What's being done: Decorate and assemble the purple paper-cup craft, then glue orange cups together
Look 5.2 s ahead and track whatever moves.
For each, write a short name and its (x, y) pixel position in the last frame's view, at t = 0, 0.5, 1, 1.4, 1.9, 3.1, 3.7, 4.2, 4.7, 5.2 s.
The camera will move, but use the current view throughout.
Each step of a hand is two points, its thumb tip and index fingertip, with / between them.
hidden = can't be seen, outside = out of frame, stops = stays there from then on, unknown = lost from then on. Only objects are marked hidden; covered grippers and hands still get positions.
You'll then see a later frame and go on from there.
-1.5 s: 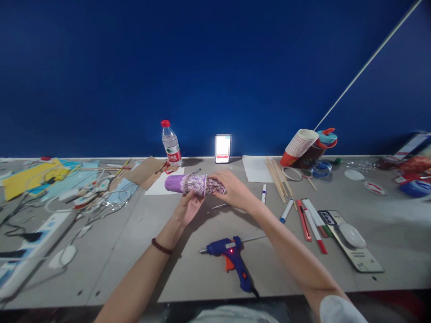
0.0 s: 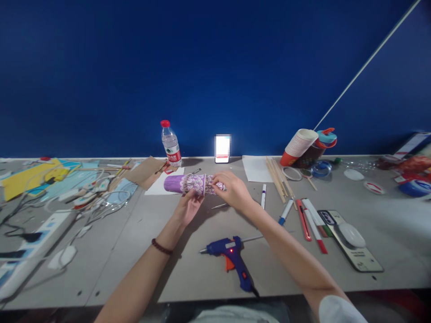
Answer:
purple paper-cup fish craft: (193, 184) (195, 185) (203, 181) (202, 180) (202, 181) (197, 178) (185, 170) (194, 178) (233, 185) (249, 165)
blue hot glue gun: (232, 254) (232, 254) (232, 254) (232, 254) (232, 254) (230, 255) (206, 248) (172, 237) (141, 228) (145, 223)
left hand: (196, 188)/(196, 182) (194, 186)/(196, 181) (193, 189)/(198, 181) (191, 187)/(197, 181) (191, 187)/(197, 181) (189, 183)/(190, 178) (172, 178)/(178, 167) (180, 188)/(181, 166) (219, 191)/(216, 173) (229, 172)/(233, 163)
right hand: (215, 185)/(212, 187) (210, 197)/(207, 175) (222, 183)/(219, 167) (222, 182)/(218, 166) (222, 183)/(217, 169) (249, 304)/(226, 241) (217, 286)/(200, 236) unknown

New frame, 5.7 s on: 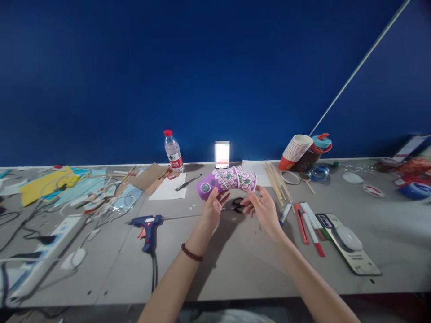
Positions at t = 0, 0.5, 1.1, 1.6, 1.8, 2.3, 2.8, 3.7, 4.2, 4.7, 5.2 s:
purple paper-cup fish craft: (227, 179) (234, 186) (227, 187) (213, 187) (212, 187) (209, 187) (210, 188) (213, 189) (215, 192) stops
black-handled scissors: (235, 205) (235, 205) (235, 205) (234, 205) (235, 206) (253, 197) (265, 198) (245, 215) stops
left hand: (218, 186)/(220, 181) (211, 187)/(220, 181) (218, 186)/(224, 187) (203, 190)/(212, 188) (202, 190)/(211, 187) (201, 187)/(206, 186) (203, 187)/(209, 187) (207, 188)/(209, 188) (209, 190)/(212, 186) (209, 190)/(212, 188) (208, 189)/(213, 191)
right hand: (248, 190)/(249, 189) (254, 186)/(252, 187) (248, 193)/(250, 183) (242, 207)/(235, 203) (242, 208)/(236, 204) (258, 201)/(257, 199) (256, 214)/(252, 212) (242, 221)/(251, 223) (241, 222)/(250, 225) stops

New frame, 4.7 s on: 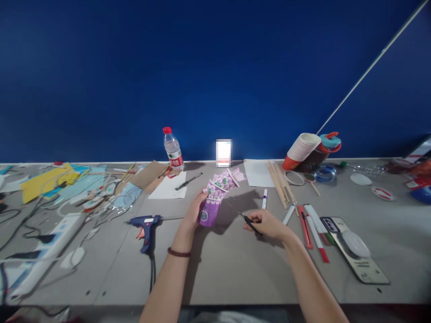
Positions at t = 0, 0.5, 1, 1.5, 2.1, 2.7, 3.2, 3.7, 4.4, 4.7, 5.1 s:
purple paper-cup fish craft: (215, 194) (215, 194) (215, 193) (214, 195) (218, 201) (221, 202) (220, 201) (219, 198) stops
left hand: (209, 192)/(212, 189) (208, 190)/(214, 192) (209, 191)/(213, 192) (207, 192)/(214, 194) (211, 195)/(221, 201) (215, 196)/(223, 202) (214, 196)/(220, 202) (213, 194)/(218, 197) (207, 190)/(212, 193) (209, 192)/(213, 191) (212, 194)/(211, 187)

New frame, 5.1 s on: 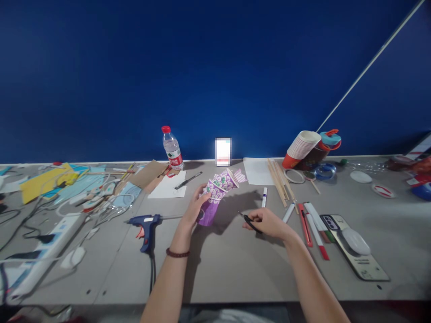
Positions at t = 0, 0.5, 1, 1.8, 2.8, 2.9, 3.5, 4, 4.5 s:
purple paper-cup fish craft: (215, 195) (217, 195) (214, 201) (213, 204) (215, 200) (213, 202) (210, 199) stops
black-handled scissors: (245, 217) (244, 216) (241, 220) (242, 223) (244, 219) (242, 219) (237, 217) stops
left hand: (211, 193)/(210, 186) (214, 193)/(212, 183) (210, 192)/(208, 192) (210, 194)/(210, 189) (210, 190)/(208, 186) (209, 190)/(207, 187) (206, 191)/(204, 187) stops
right hand: (242, 225)/(255, 230) (240, 225)/(251, 228) (240, 227)/(252, 230) (241, 229)/(251, 234) (240, 225)/(250, 231) (240, 225)/(249, 230) (235, 226)/(246, 229) (235, 227)/(246, 228) (235, 226)/(243, 230)

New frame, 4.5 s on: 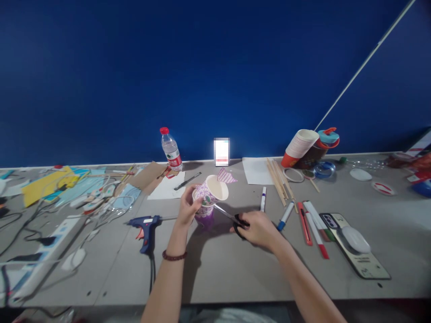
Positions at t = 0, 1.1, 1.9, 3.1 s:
purple paper-cup fish craft: (209, 198) (216, 205) (214, 208) (210, 202)
black-handled scissors: (234, 218) (238, 216) (233, 220) (267, 195)
left hand: (204, 197)/(201, 189) (213, 220)/(211, 190) (217, 214)/(214, 190) (202, 191)/(212, 195)
right hand: (234, 226)/(242, 230) (238, 218)/(241, 218) (233, 227)/(241, 232) (265, 200)/(270, 207)

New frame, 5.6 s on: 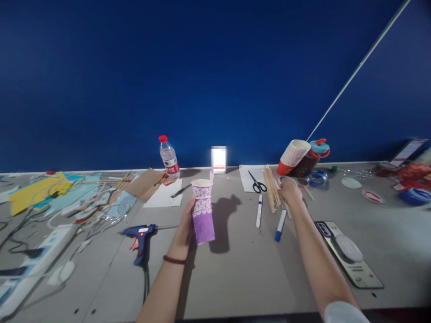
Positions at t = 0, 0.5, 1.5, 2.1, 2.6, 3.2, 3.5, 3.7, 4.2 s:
thin wooden stick: hidden (285, 182) (242, 204) (246, 205) (244, 205) (240, 205) stops
left hand: (197, 195)/(206, 200) (197, 195)/(206, 198) (200, 196)/(201, 191) (202, 198)/(196, 195) (200, 204)/(188, 196) (205, 220)/(183, 204) (204, 218)/(185, 203) (206, 219)/(186, 203) (209, 212)/(191, 199)
right hand: (281, 190)/(280, 187) (281, 180)/(279, 177) (236, 203)/(231, 207) (235, 205)/(229, 208) (231, 204)/(226, 206) (223, 205)/(224, 207) (222, 205)/(223, 209) (223, 205)/(221, 208) (220, 209)/(218, 210)

